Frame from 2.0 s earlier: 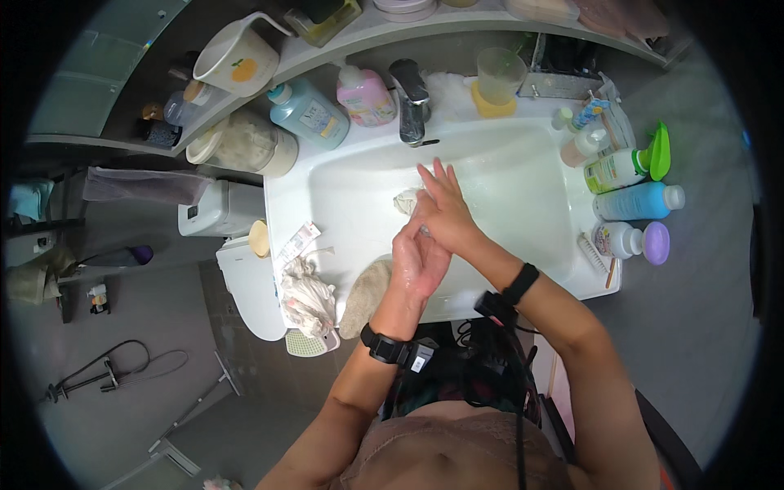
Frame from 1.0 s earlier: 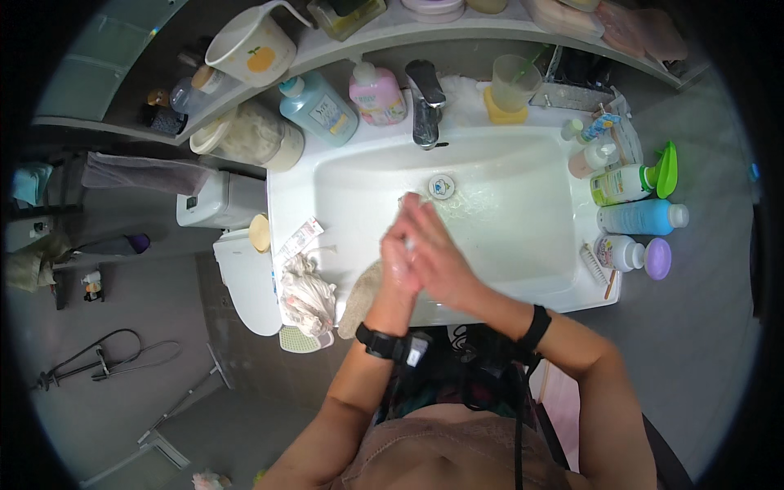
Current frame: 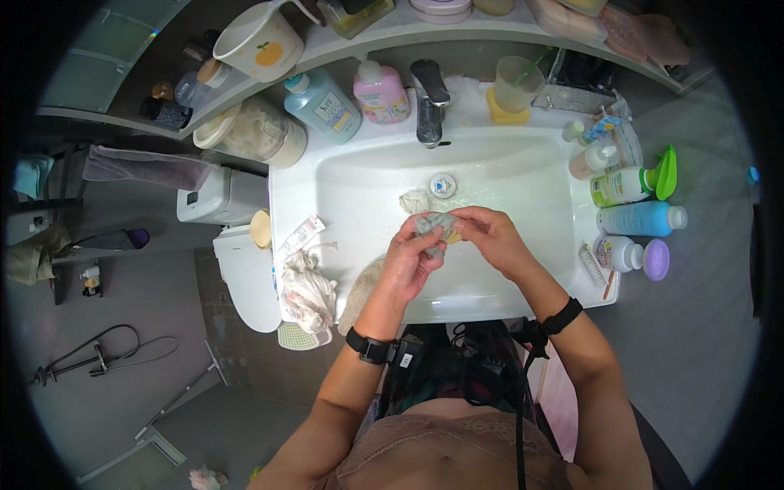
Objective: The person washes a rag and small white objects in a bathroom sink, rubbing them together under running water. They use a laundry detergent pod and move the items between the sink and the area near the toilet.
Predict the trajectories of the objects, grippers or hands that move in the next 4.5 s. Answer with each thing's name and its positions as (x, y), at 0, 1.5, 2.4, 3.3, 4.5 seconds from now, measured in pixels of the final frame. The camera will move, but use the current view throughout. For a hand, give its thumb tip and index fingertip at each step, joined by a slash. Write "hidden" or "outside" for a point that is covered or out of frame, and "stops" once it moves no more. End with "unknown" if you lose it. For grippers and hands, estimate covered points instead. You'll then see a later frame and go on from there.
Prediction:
small gray sock: (429, 228) (411, 219) hidden hidden (414, 233)
left hand: (433, 238)/(437, 228) (405, 229)/(429, 224) (392, 227)/(398, 227) (414, 225)/(427, 235) (429, 233)/(446, 236)
right hand: (456, 241)/(449, 230) (452, 244)/(455, 239) (494, 218)/(478, 230) (481, 233)/(481, 241) (433, 234)/(439, 238)

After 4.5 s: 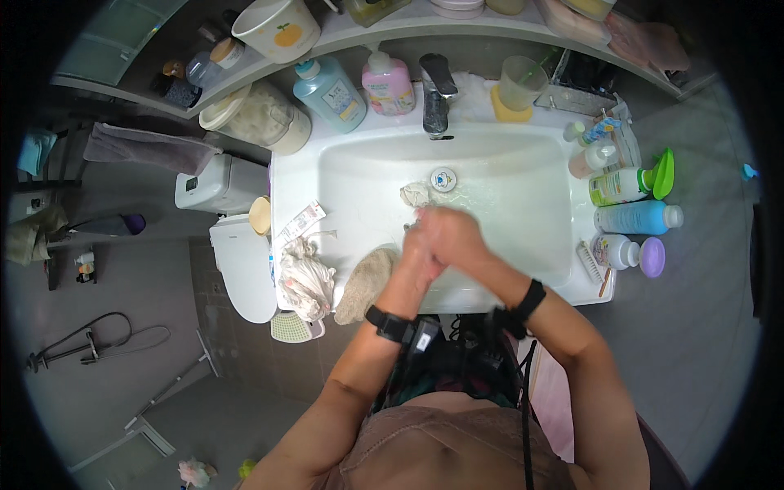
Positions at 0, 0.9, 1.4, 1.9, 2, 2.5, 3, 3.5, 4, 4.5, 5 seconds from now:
small white and yellow sock: hidden (450, 231) hidden hidden hidden (454, 226) (457, 215) (447, 223) (456, 227) (445, 231) (451, 224)
left hand: (424, 224)/(441, 226) (429, 217)/(443, 229) (429, 215)/(440, 229) (442, 221)/(456, 225) (442, 221)/(456, 224) (424, 210)/(427, 214) (419, 208)/(451, 213) (438, 209)/(453, 223) (443, 214)/(458, 230) (429, 208)/(442, 225) (444, 214)/(460, 225)
right hand: (429, 224)/(434, 228) (433, 210)/(441, 220) (436, 213)/(444, 221) (433, 229)/(435, 228) (429, 226)/(436, 230) (461, 243)/(486, 243) (469, 239)/(471, 222) (436, 235)/(449, 233) (445, 219)/(452, 223) (441, 215)/(450, 221) (433, 227)/(438, 222)

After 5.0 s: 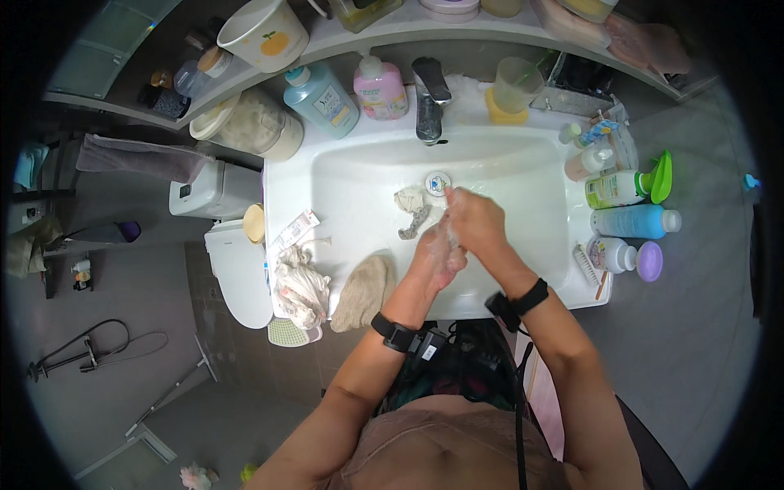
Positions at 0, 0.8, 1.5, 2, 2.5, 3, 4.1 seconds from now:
small white and yellow sock: (451, 233) (441, 252) (460, 240) (455, 245) hidden hidden (453, 260)
left hand: (443, 223)/(460, 233) (432, 227)/(439, 241) (444, 224)/(459, 234) (447, 223)/(459, 233) (438, 226)/(452, 230) (425, 225)/(438, 225) (450, 231)/(464, 244)
right hand: (432, 236)/(438, 231) (441, 217)/(447, 217) (436, 231)/(447, 231) (460, 202)/(462, 199) (439, 212)/(445, 218) (415, 232)/(424, 238) (443, 220)/(445, 223)

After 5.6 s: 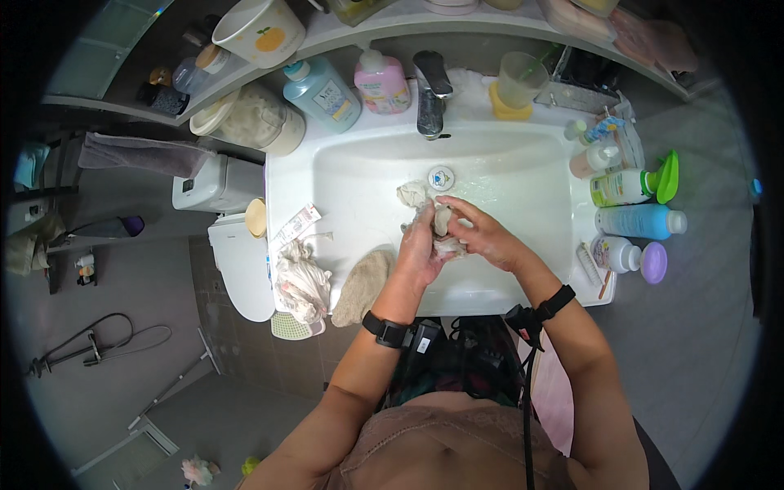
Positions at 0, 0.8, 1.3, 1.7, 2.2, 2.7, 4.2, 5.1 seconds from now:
small white and yellow sock: (446, 232) (463, 228) (448, 245) (447, 222) (464, 240) (455, 214) hidden (476, 211)
small gray sock: (410, 223) (410, 223) (410, 223) (410, 223) (410, 223) hidden (420, 208) (439, 219)
left hand: (429, 215)/(449, 228) (437, 228)/(448, 224) (422, 216)/(438, 220) (444, 223)/(458, 231) (448, 226)/(461, 232) (427, 207)/(435, 214) (411, 231)/(406, 232) (434, 208)/(447, 222)
right hand: (456, 230)/(447, 222) (457, 255)/(465, 238) (441, 275)/(460, 252) (447, 246)/(457, 249) (453, 214)/(463, 226) (476, 215)/(471, 220) (470, 213)/(477, 215) (440, 221)/(444, 227)

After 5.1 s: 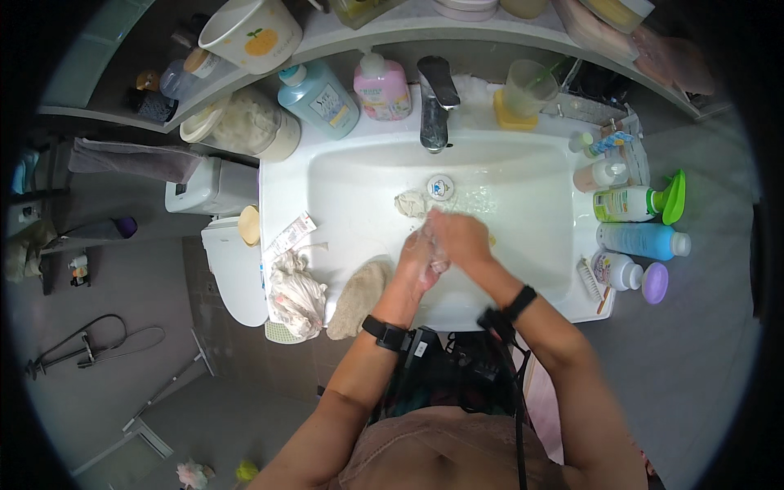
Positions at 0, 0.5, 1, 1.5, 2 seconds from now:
small gray sock: (434, 245) (456, 230) (441, 237) (429, 254) hidden
left hand: (428, 228)/(441, 242) (430, 232)/(443, 245) (423, 250)/(423, 242) (425, 243)/(438, 251) (430, 247)/(443, 245)
right hand: (433, 240)/(437, 245) (455, 218)/(458, 230) (466, 248)/(465, 235) (421, 248)/(424, 242) (425, 258)/(430, 243)

